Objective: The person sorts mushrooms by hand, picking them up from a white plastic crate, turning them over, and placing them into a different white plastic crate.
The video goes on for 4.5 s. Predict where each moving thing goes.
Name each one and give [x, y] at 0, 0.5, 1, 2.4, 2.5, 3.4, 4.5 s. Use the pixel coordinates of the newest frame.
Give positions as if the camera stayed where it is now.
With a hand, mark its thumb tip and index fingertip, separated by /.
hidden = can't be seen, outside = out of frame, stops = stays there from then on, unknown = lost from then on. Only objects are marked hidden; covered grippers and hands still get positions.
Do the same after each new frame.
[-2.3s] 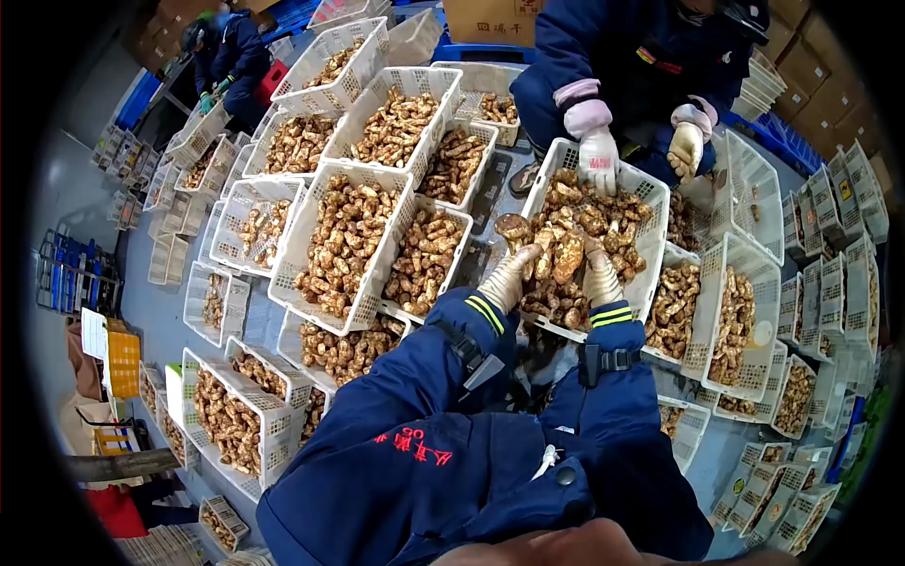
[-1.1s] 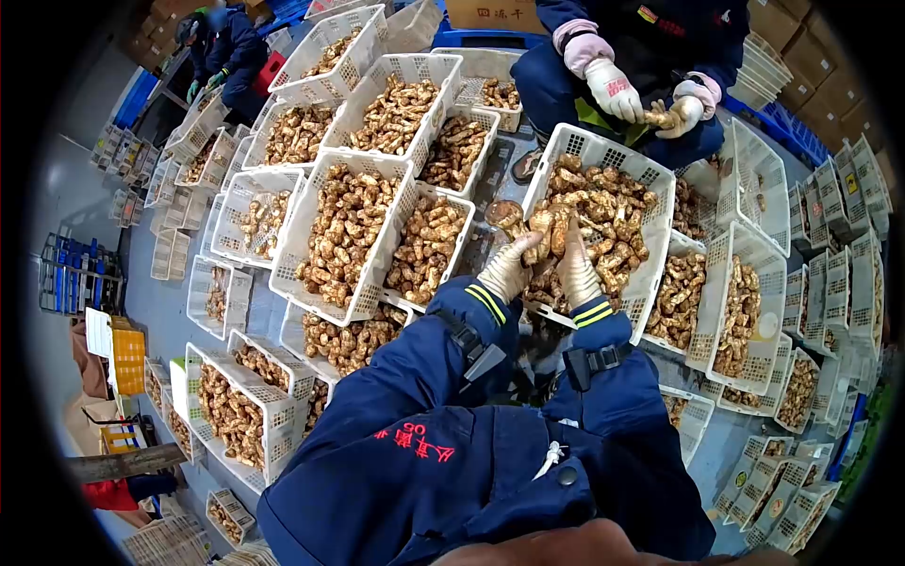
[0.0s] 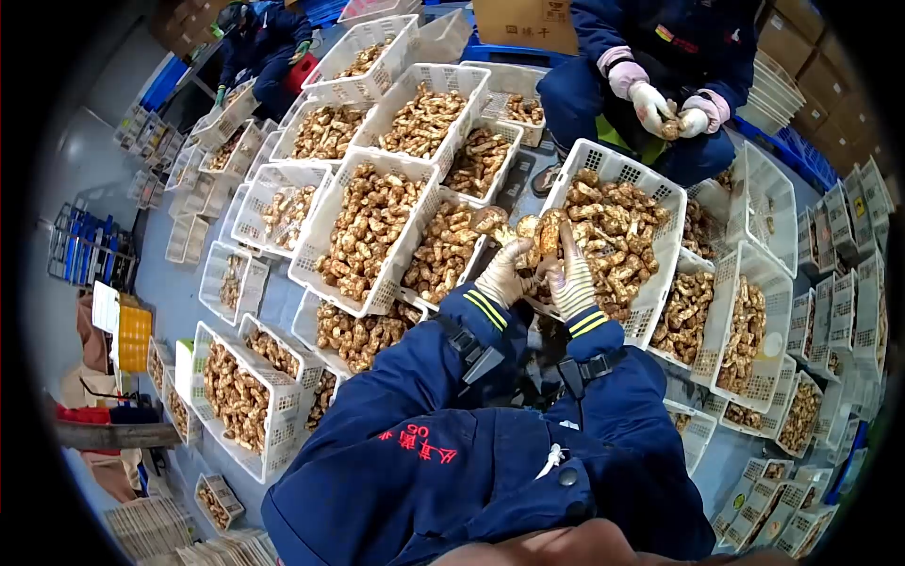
bunch of brown mushrooms: [525, 233] [404, 303] [356, 381] [370, 351] [374, 339] hidden hidden
left hand: [527, 240]/[531, 234] [399, 313]/[408, 308] [359, 381]/[362, 381] [356, 336]/[362, 337] [366, 322]/[374, 323] [485, 293]/[506, 279] [479, 279]/[492, 284]
right hand: [546, 262]/[566, 224] [528, 270]/[525, 253] [555, 268]/[557, 264] [552, 283]/[560, 277] [568, 271]/[575, 263] [552, 280]/[559, 276] [528, 314]/[531, 295]

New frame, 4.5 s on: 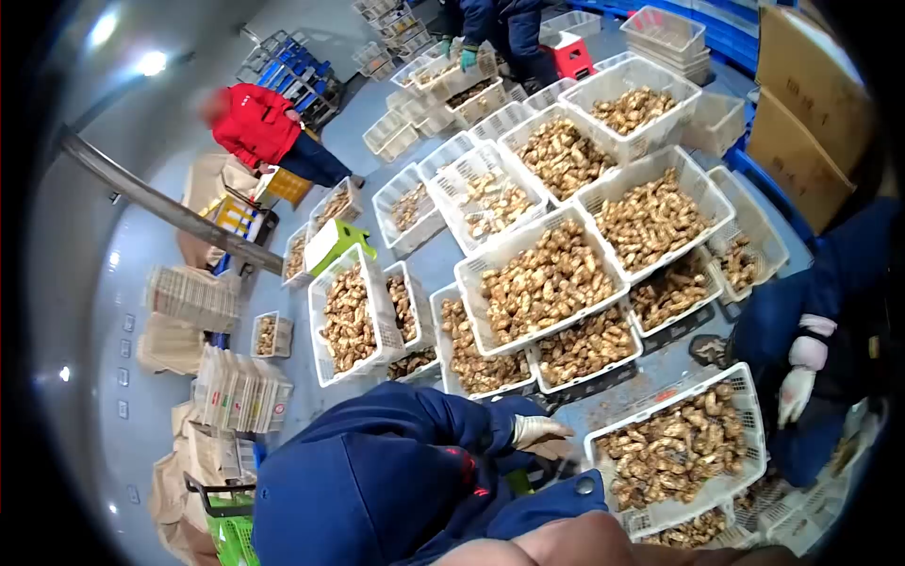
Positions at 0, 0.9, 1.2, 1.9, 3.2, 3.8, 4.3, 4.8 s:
left hand: [565, 431]/[573, 436] [351, 380]/[354, 382] [353, 444]/[352, 439] [353, 417]/[364, 422] [395, 375]/[394, 389] [459, 312]/[466, 313] [468, 328]/[474, 327] [585, 344]/[585, 348]
right hand: [581, 459]/[597, 448] [592, 396]/[602, 395] [616, 437]/[626, 439] [614, 443]/[626, 444] [634, 496]/[641, 493] [624, 475]/[628, 477] [629, 476]/[635, 472] [615, 487]/[617, 491]

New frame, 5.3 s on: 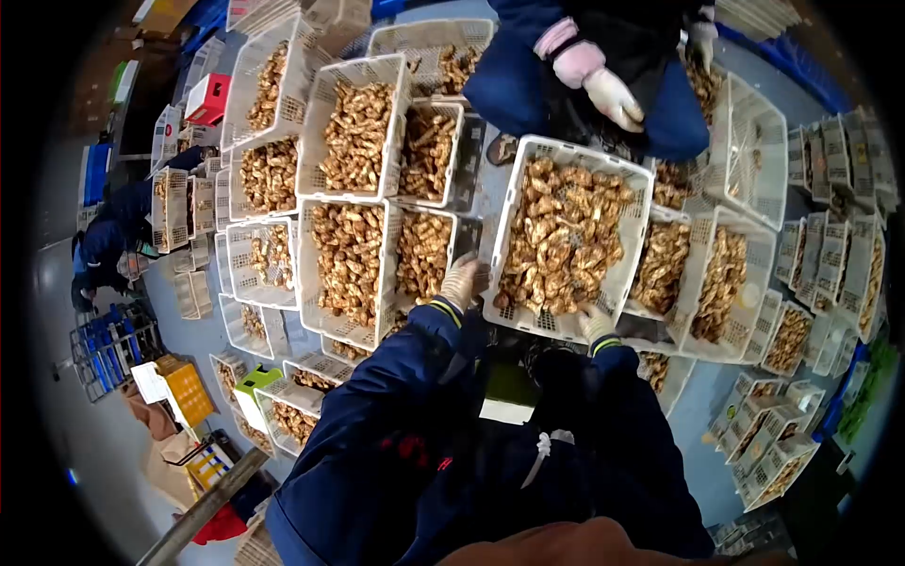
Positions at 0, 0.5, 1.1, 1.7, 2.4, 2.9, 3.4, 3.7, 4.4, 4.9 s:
round-capped brown mushroom: hidden hidden [539, 323] [456, 320] [436, 270] [439, 268] [463, 263] [465, 272] [450, 270] [443, 256]
curved pale-stemmed mushroom: hidden hidden hidden hidden hidden hidden [519, 269] [508, 281] [491, 286] [439, 223]
left hand: [478, 261]/[475, 252] [483, 251]/[480, 240] [533, 342]/[535, 310] [471, 338]/[469, 317] [450, 271]/[454, 265] [453, 274]/[448, 262] [480, 274]/[479, 262] [482, 284]/[487, 272] [468, 281]/[473, 267] [458, 259]/[448, 250]
right hand: [578, 311]/[579, 307] [528, 263]/[520, 242] [550, 318]/[552, 300] [564, 344]/[560, 333] [531, 265]/[529, 256] [517, 272]/[524, 257] [516, 282]/[521, 268] [513, 294]/[524, 264] [493, 301]/[503, 276] [464, 256]/[477, 226]

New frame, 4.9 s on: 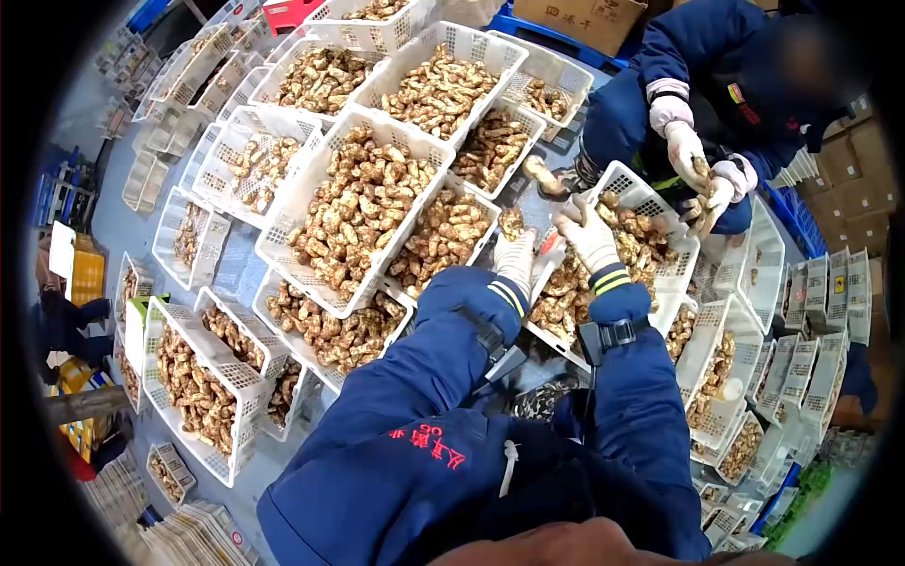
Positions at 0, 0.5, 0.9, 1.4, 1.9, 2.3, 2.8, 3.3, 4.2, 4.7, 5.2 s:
round-capped brown mushroom: [512, 222] [512, 221] [522, 223] [542, 230] [544, 231] [552, 234] [568, 246] [548, 228] [539, 224] [562, 229] [430, 259]
small tan mushroom: hidden hidden hidden hidden hidden hidden [592, 271] [564, 231] [556, 225] hidden hidden
dark-capped mushroom: hidden hidden hidden hidden hidden hidden hidden hidden [603, 290] [582, 228] [447, 279]
left hand: [534, 230]/[517, 221] [534, 227]/[531, 234] [544, 231]/[542, 235] [562, 249]/[558, 242] [564, 247]/[560, 241] [571, 251]/[566, 244] [583, 269]/[581, 251] [567, 246]/[566, 240] [558, 237]/[557, 238] [583, 244]/[581, 229] [433, 278]/[449, 253]
right hand: [560, 219]/[575, 200] [592, 286]/[600, 278] [570, 280]/[574, 270] [587, 281]/[594, 270] [584, 263]/[584, 253] [578, 279]/[591, 260] [600, 269]/[596, 270] [575, 304]/[575, 277] [616, 285]/[597, 299] [580, 251]/[585, 259] [590, 291]/[595, 282]

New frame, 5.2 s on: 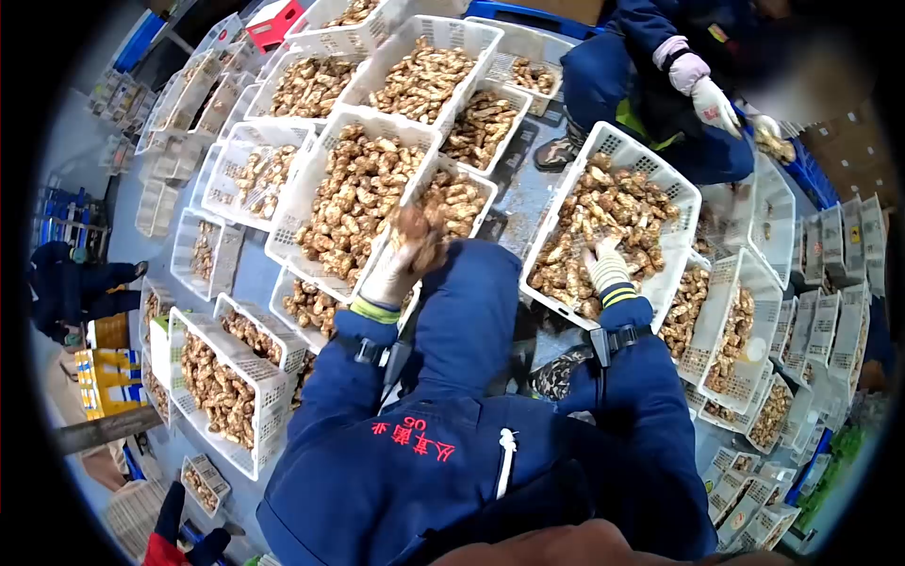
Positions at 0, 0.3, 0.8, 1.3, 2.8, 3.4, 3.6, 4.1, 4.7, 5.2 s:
round-capped brown mushroom: [410, 226] [359, 334] hidden hidden hidden hidden hidden hidden hidden hidden
dark-capped mushroom: [428, 243] [370, 340] hidden hidden hidden hidden hidden hidden hidden hidden
bunch of tan mushrooms: hidden hidden hidden [593, 264] [535, 215] [541, 222] [547, 228] [540, 222] stops
left hand: [412, 242]/[429, 221] [368, 335]/[372, 330] [382, 290]/[401, 291] [577, 276]/[589, 265] [549, 234]/[551, 232] [562, 232]/[571, 241] [562, 236]/[568, 245] [555, 240]/[559, 241] [553, 235]/[558, 237] [557, 241]/[559, 236]
right hand: [587, 251]/[593, 242] [544, 264]/[553, 250] [585, 261]/[583, 252] [583, 297]/[581, 287] [568, 258]/[584, 243] [578, 268]/[579, 240] [571, 270]/[584, 246] [579, 285]/[585, 271] [579, 303]/[596, 292] [576, 309]/[591, 297]

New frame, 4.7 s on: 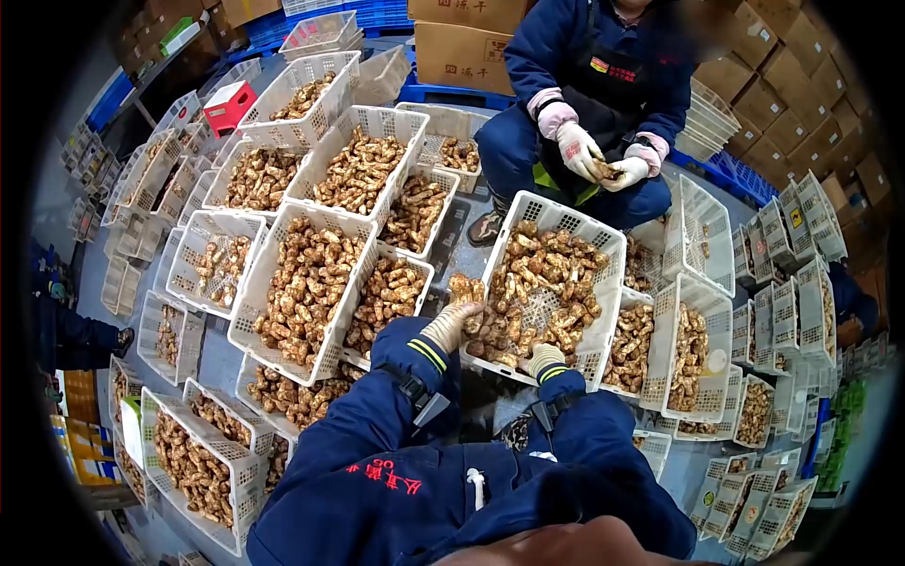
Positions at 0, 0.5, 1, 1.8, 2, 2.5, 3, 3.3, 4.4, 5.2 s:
bunch of tan mushrooms: [467, 293] [466, 292] [476, 298] [486, 303] [438, 315] [304, 427] hidden hidden hidden hidden
long slender mushroom: hidden hidden hidden hidden hidden hidden hidden hidden [499, 307] [470, 286]
left hand: [481, 304]/[486, 305] [484, 309]/[487, 303] [488, 311]/[494, 311] [488, 317]/[501, 310] [423, 330]/[455, 314] [295, 429]/[305, 426] [300, 379]/[323, 382] [369, 311]/[392, 304] [487, 294]/[497, 292] [483, 292]/[479, 286]
right hand: [521, 361]/[537, 349] [520, 368]/[534, 354] [535, 340]/[544, 309] [504, 313]/[520, 270] [516, 323]/[535, 287] [524, 365]/[523, 354] [526, 361]/[525, 354] [515, 358]/[515, 352] [505, 322]/[510, 318] [498, 357]/[510, 347]

